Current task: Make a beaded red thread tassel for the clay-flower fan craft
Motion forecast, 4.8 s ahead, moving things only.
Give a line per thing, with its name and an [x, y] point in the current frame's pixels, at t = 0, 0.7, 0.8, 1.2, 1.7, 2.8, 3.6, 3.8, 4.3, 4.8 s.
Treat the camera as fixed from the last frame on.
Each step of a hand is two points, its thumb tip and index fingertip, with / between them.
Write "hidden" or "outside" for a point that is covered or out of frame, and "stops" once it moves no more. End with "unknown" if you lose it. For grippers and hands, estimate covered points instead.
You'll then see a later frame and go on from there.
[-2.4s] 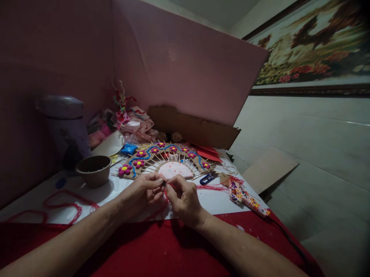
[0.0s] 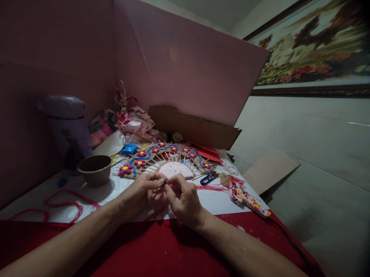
left hand: [168, 182]/[166, 180] [167, 178]/[164, 175] [167, 177]/[164, 177] [168, 178]/[165, 185] [165, 177]/[161, 186] stops

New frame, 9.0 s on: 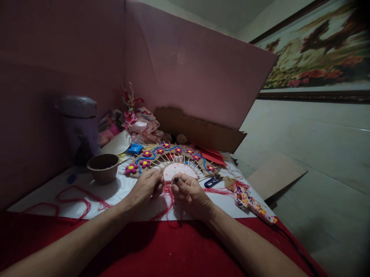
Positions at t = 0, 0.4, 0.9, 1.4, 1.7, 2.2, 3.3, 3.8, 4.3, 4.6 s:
red thread: [169, 195] [168, 195] [168, 204] [169, 206] [169, 205] [169, 193] [166, 194] [166, 192] stops
left hand: [167, 168]/[162, 181] [170, 172]/[170, 178] [176, 185]/[177, 180] [176, 184]/[175, 184] [174, 182]/[172, 180] [161, 164]/[159, 168] [133, 136]/[129, 137] unknown
right hand: [177, 179]/[175, 182] [178, 180]/[177, 187] [178, 184]/[173, 186] [179, 179]/[172, 185] [178, 180]/[175, 188] [177, 178]/[179, 185] [167, 198]/[166, 205] stops

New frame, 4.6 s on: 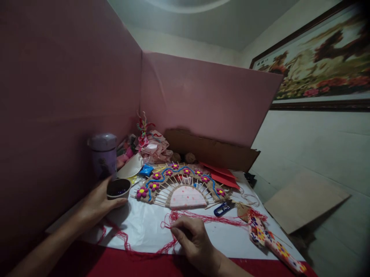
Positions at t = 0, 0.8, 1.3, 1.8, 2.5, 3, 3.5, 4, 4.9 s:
small brown bowl of beads: [119, 192] [144, 223] [150, 236] [154, 233] [152, 237] [152, 235] [153, 238] [150, 239] [153, 241]
left hand: [126, 194]/[119, 178] [148, 228]/[147, 201] [157, 241]/[150, 211] [159, 240]/[152, 211] [158, 242]/[149, 214] [160, 247]/[147, 214] [158, 249]/[144, 212] [156, 249]/[146, 213] [155, 253]/[144, 215]
right hand: [174, 230]/[172, 236] [174, 231]/[173, 237] [174, 230]/[173, 237] [174, 230]/[172, 236] [179, 219]/[177, 225] stops

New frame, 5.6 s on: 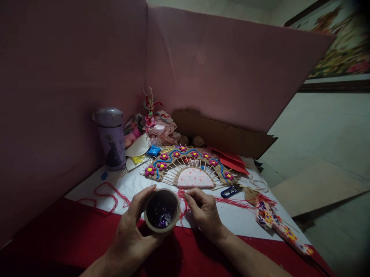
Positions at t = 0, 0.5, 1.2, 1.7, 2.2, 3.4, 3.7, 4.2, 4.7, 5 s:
small brown bowl of beads: [162, 211] [131, 179] stops
purple bead: hidden hidden hidden [161, 180] [180, 182] [184, 192] hidden hidden hidden hidden
left hand: [164, 221]/[153, 188] [140, 184]/[132, 165] [133, 176]/[137, 183] [160, 180]/[159, 177] [180, 183]/[182, 178] [185, 193]/[185, 187] [185, 189]/[180, 195] unknown
right hand: [185, 196]/[184, 202] [185, 196]/[185, 203] [184, 196]/[184, 204] [187, 196]/[184, 200] [194, 193]/[191, 196] [191, 197]/[190, 203] [193, 194]/[191, 200] [193, 190]/[192, 198] stops

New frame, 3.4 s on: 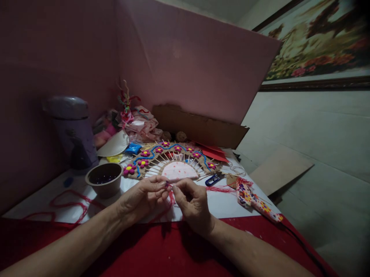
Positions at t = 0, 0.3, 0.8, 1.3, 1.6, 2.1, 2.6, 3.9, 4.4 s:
left hand: [167, 186]/[167, 180] [167, 182]/[163, 189] unknown
right hand: [174, 188]/[173, 195] [176, 185]/[175, 192] [176, 181]/[176, 190] [176, 182]/[176, 189] [177, 181]/[175, 187] [172, 185]/[171, 191] [168, 189]/[167, 188] [169, 189]/[168, 194] [168, 190]/[168, 195]

